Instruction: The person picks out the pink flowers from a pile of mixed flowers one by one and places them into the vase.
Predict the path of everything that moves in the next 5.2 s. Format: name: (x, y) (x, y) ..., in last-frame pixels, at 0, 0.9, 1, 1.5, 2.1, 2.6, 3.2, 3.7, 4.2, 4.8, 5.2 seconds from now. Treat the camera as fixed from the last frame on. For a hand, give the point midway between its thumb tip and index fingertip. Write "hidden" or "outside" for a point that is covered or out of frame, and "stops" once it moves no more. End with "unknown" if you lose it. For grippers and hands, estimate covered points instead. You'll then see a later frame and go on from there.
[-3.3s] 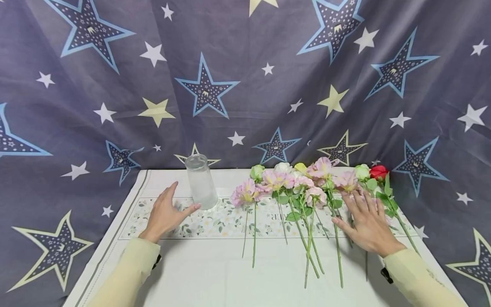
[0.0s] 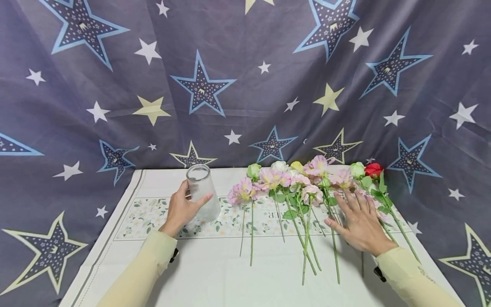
left hand: (198, 187) (195, 195) (195, 196) (188, 204) (198, 222) (216, 228) (229, 233) (232, 236) (232, 238) stops
right hand: (324, 205) (323, 206) (323, 206) (320, 207) (313, 209) (303, 211) (288, 210) (276, 208) (273, 211) (274, 220) (274, 222)

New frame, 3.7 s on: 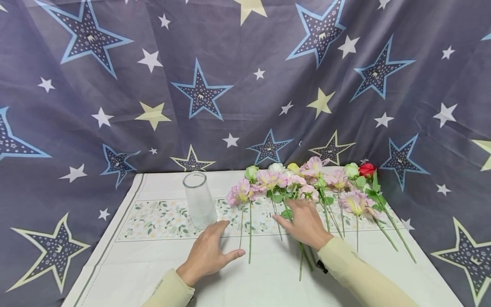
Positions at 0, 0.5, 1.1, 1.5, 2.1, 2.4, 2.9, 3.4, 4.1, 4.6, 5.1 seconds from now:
pink iris flower: (269, 179) (269, 179) (269, 179) (269, 179) (269, 179) (270, 174) (272, 171) (271, 168) (264, 169) (257, 173) (250, 180)
left hand: (230, 234) (231, 236) (230, 237) (230, 238) (229, 240) (228, 238) (229, 236) (230, 234) (235, 230) (242, 222) (249, 221)
right hand: (273, 207) (270, 210) (271, 219) (272, 221) (273, 222) (274, 220) (272, 219) (269, 220) (263, 227) (257, 233) (252, 240)

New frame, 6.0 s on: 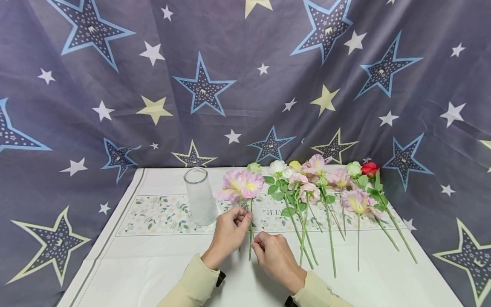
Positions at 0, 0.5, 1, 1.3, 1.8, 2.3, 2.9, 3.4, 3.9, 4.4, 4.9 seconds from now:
pink iris flower: (243, 183) (240, 183) (233, 180) (226, 174) (206, 159) (189, 144) (169, 129) (160, 113) (176, 132) (181, 144) (192, 160)
left hand: (244, 216) (242, 213) (235, 208) (227, 201) (212, 188) (198, 174) (181, 159) (176, 146) (182, 161) (187, 170) (185, 175)
right hand: (246, 244) (247, 240) (257, 231) (262, 226) (263, 223) (259, 224) stops

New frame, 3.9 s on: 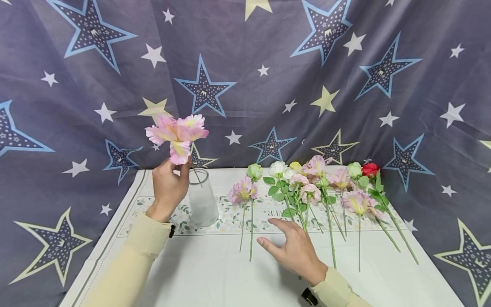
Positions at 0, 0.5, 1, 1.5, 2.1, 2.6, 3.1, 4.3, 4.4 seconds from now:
pink iris flower: (177, 133) (182, 145) (193, 161) (197, 166) stops
left hand: (183, 162) (188, 171) (186, 176) (184, 186) (188, 203) (202, 219) (212, 228) (211, 232) (211, 233)

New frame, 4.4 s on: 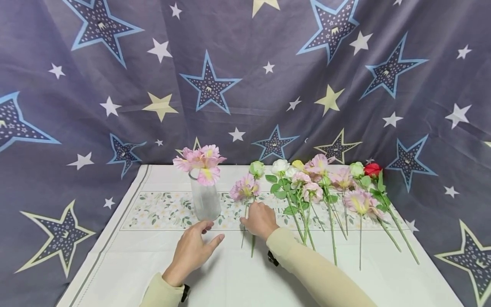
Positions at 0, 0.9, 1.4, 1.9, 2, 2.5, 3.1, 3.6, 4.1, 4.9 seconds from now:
pink iris flower: (245, 188) (243, 184) (247, 175) (253, 168) (254, 168) (259, 168) (261, 172) (254, 176) (245, 179) (242, 184)
left hand: (213, 228) (214, 229) (216, 229) (219, 227) (220, 227) (223, 226) (230, 223) (235, 216) (239, 210) (240, 208)
right hand: (240, 220) (246, 219) (251, 216) (254, 214) (254, 215) (253, 218) (254, 224) (247, 229) (239, 234) (237, 236)

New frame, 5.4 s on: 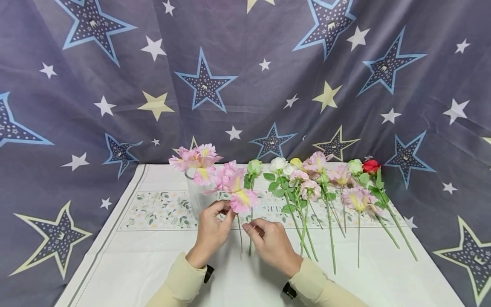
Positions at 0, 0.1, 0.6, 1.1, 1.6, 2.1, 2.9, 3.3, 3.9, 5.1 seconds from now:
pink iris flower: (233, 184) (231, 183) (214, 180) (190, 170) (162, 151) (146, 134) (164, 140) (178, 152) (177, 167) (177, 167)
left hand: (230, 209) (228, 208) (215, 202) (191, 191) (171, 172) (158, 154) (171, 157) (178, 168) (182, 191) (206, 215)
right hand: (238, 226) (240, 223) (248, 217) (251, 215) (252, 216) (252, 216) (252, 216) (252, 216) (252, 217) (264, 213)

